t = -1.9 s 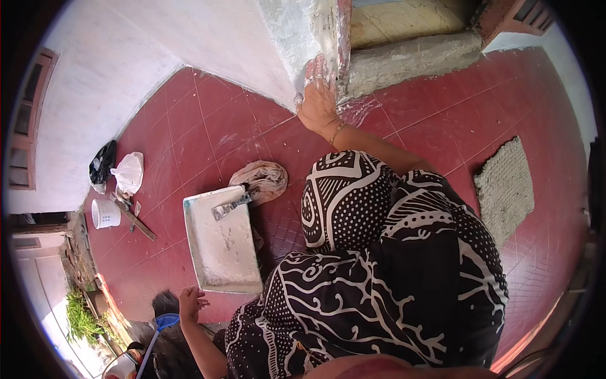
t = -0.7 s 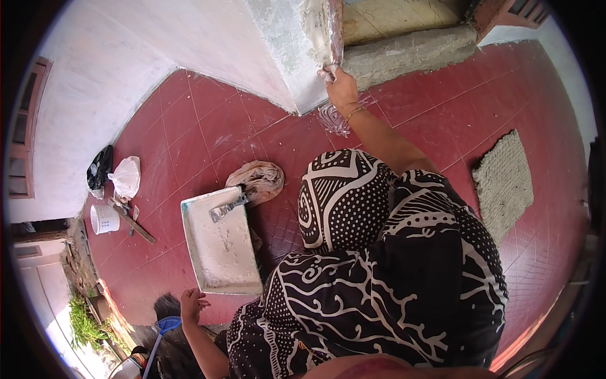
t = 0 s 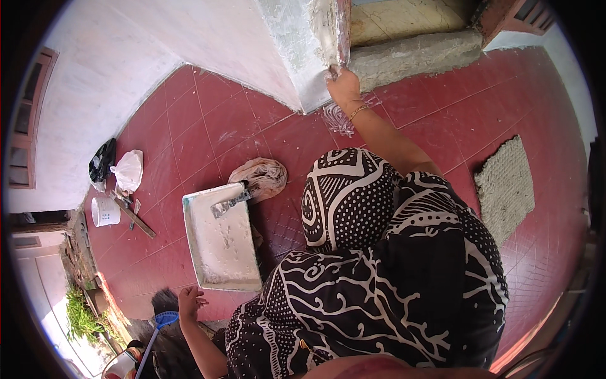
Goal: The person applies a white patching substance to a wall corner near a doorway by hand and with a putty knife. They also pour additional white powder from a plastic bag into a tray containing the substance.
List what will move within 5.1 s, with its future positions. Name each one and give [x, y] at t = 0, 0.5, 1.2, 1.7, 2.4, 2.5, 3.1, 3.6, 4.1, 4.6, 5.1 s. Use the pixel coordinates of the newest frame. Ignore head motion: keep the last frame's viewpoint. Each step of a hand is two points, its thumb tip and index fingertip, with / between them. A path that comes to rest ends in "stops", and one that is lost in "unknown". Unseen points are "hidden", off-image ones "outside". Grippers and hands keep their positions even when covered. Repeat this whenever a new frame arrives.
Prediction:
left hand: [194, 284]/[196, 286] [194, 283]/[196, 287] [193, 281]/[195, 284] [191, 281]/[193, 282] [187, 279]/[189, 280] [187, 279]/[189, 279] [185, 279]/[187, 279] [185, 279]/[186, 277] [181, 286]/[180, 281] [178, 296]/[176, 288] [181, 300]/[178, 292]
right hand: [328, 74]/[333, 69] [336, 70]/[338, 63] [331, 86]/[333, 55] [324, 60]/[324, 24] [317, 19]/outside [311, 12]/outside outside outside [246, 54]/[244, 30] [230, 241]/[220, 224] [227, 253]/[222, 239]

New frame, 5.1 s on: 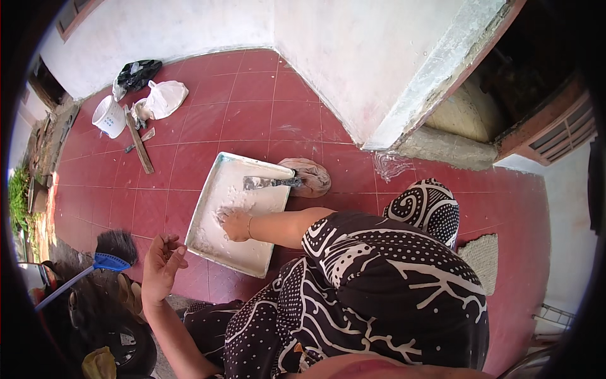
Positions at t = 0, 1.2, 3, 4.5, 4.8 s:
left hand: [183, 246]/[178, 236] [195, 251]/[189, 241] [196, 265]/[190, 256] [192, 246]/[189, 243] [191, 251]/[187, 248]
right hand: [225, 231]/[224, 215] [482, 32]/[483, 22] [434, 73]/[446, 71] [436, 78]/[447, 74] [423, 111]/[432, 105]

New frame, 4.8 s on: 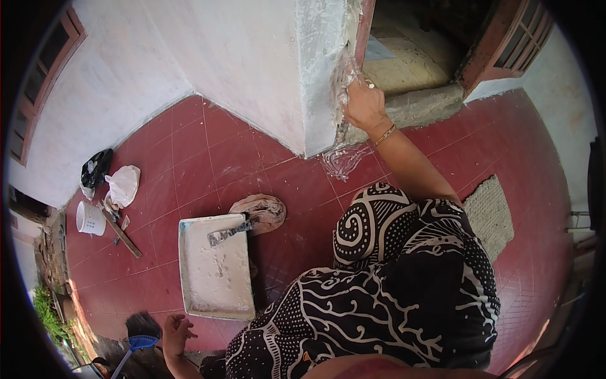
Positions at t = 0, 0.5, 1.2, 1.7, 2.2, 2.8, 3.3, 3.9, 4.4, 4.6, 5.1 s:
right hand: [343, 96]/[351, 84] [345, 97]/[348, 76] [326, 124]/[337, 99] [330, 141]/[338, 116] [327, 150]/[336, 130] [325, 144]/[333, 136] [330, 111]/[339, 88] [326, 121]/[340, 96] [329, 116]/[342, 92] [320, 87]/[340, 57] [318, 80]/[339, 53]

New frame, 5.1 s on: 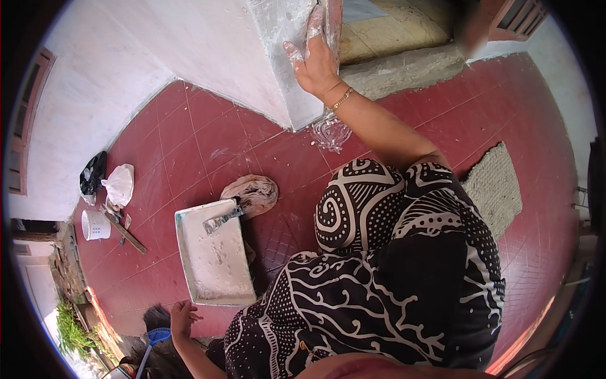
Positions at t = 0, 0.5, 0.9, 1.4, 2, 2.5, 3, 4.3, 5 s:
left hand: [187, 300]/[189, 301] [188, 297]/[190, 299] [187, 300]/[189, 301] [188, 297]/[190, 300] [187, 298]/[189, 299] [188, 298]/[189, 300] [187, 300]/[189, 302] [192, 311]/[192, 311] [182, 317]/[180, 317]
right hand: [293, 49]/[314, 15] [288, 60]/[312, 28] [291, 56]/[320, 24] [288, 63]/[310, 31] [300, 72]/[323, 40] [292, 60]/[315, 28] [292, 67]/[316, 32] [394, 108]/[390, 108] [360, 129]/[360, 128]

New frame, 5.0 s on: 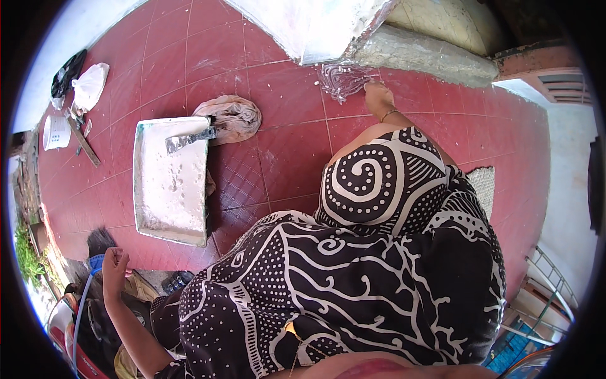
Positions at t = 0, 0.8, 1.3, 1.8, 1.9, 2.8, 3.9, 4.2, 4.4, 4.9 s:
white plastic bag of powder: [90, 87] [90, 87] [90, 87] [90, 87] [90, 87] [90, 87] [90, 87] [116, 120] [127, 147] [138, 149]
left hand: [124, 251]/[122, 250] [131, 238]/[129, 239] [125, 207]/[119, 210] unknown
right hand: [369, 89]/[369, 87] [156, 119]/[161, 123] [175, 159]/[176, 148] [163, 133]/[166, 124] [146, 126]/[148, 118] [99, 97]/[93, 91] [63, 84]/[67, 79] [70, 144]/[72, 146] [93, 182]/[91, 184] [98, 180]/[95, 176]

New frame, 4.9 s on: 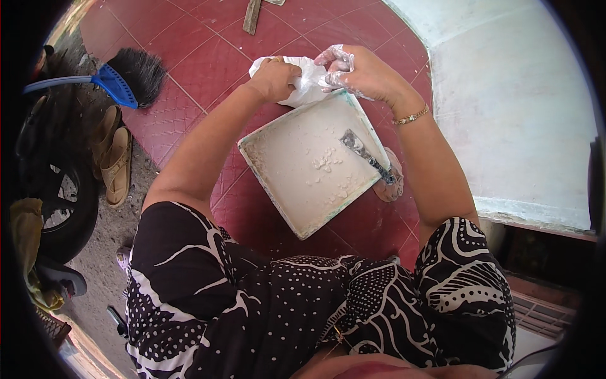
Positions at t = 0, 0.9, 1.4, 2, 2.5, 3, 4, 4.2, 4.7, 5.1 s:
white plastic bag of powder: [299, 83] [282, 71] [286, 81] [289, 68] [284, 73] [276, 72] [270, 76] [278, 72] [271, 78] [267, 76]
left hand: [289, 82]/[297, 71] [245, 59]/[242, 57] [276, 59]/[274, 47] [249, 39]/[238, 39] [261, 32]/[261, 31] [224, 24]/[226, 27] [246, 45]/[249, 47] [244, 35]/[252, 38] [240, 36]/[251, 40] [234, 33]/[243, 36]
right hand: [333, 75]/[325, 63] [333, 51]/[331, 50] [318, 50]/[314, 44] [354, 56]/[352, 60] [294, 24]/[293, 25] [310, 55]/[310, 52] [291, 61]/[293, 59] [284, 89]/[285, 90] [272, 79]/[279, 78] [278, 83]/[279, 80]

